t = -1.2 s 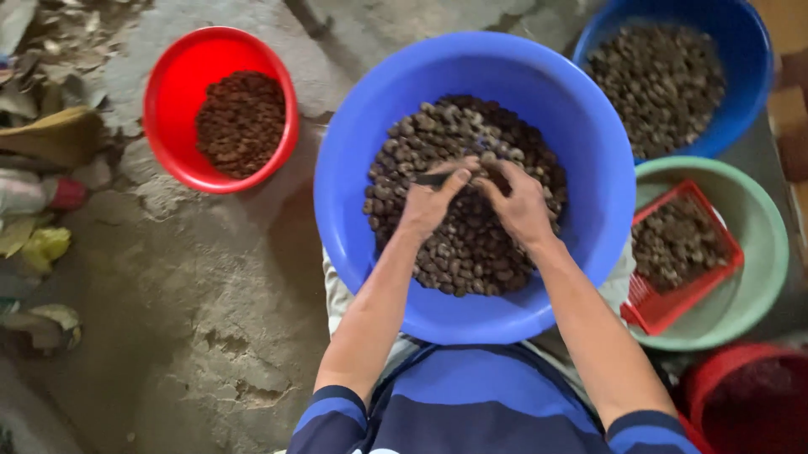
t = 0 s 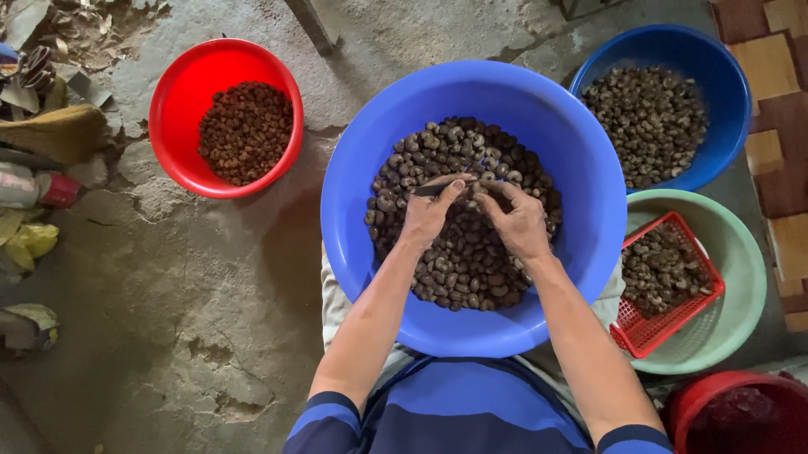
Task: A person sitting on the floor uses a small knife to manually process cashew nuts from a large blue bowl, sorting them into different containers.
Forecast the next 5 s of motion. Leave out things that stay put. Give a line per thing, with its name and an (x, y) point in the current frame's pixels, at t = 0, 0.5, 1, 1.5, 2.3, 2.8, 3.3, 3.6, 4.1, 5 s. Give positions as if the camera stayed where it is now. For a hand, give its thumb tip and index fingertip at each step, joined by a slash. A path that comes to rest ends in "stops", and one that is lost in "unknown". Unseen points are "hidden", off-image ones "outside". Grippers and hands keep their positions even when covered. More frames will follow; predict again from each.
small dark knife: (431, 190) (416, 191) (431, 188) (422, 185) (431, 183) (419, 177) (416, 177) (427, 183) (427, 185) (421, 180)
cashew nut: (475, 187) (478, 188) (481, 189) (504, 184) hidden hidden hidden hidden hidden hidden
left hand: (464, 182)/(473, 177) (459, 195)/(439, 214) (466, 179)/(467, 175) (450, 177)/(453, 173) (455, 178)/(461, 177) (444, 170)/(448, 161) (441, 175)/(442, 162) (454, 178)/(456, 170) (460, 172)/(463, 167) (448, 172)/(452, 166)
right hand: (480, 197)/(485, 185) (477, 199)/(485, 187) (480, 196)/(487, 193) (504, 195)/(505, 187) (689, 245)/(735, 239) (448, 221)/(438, 202) (448, 224)/(447, 215) (477, 183)/(477, 180) (470, 180)/(468, 172) (466, 180)/(464, 174)

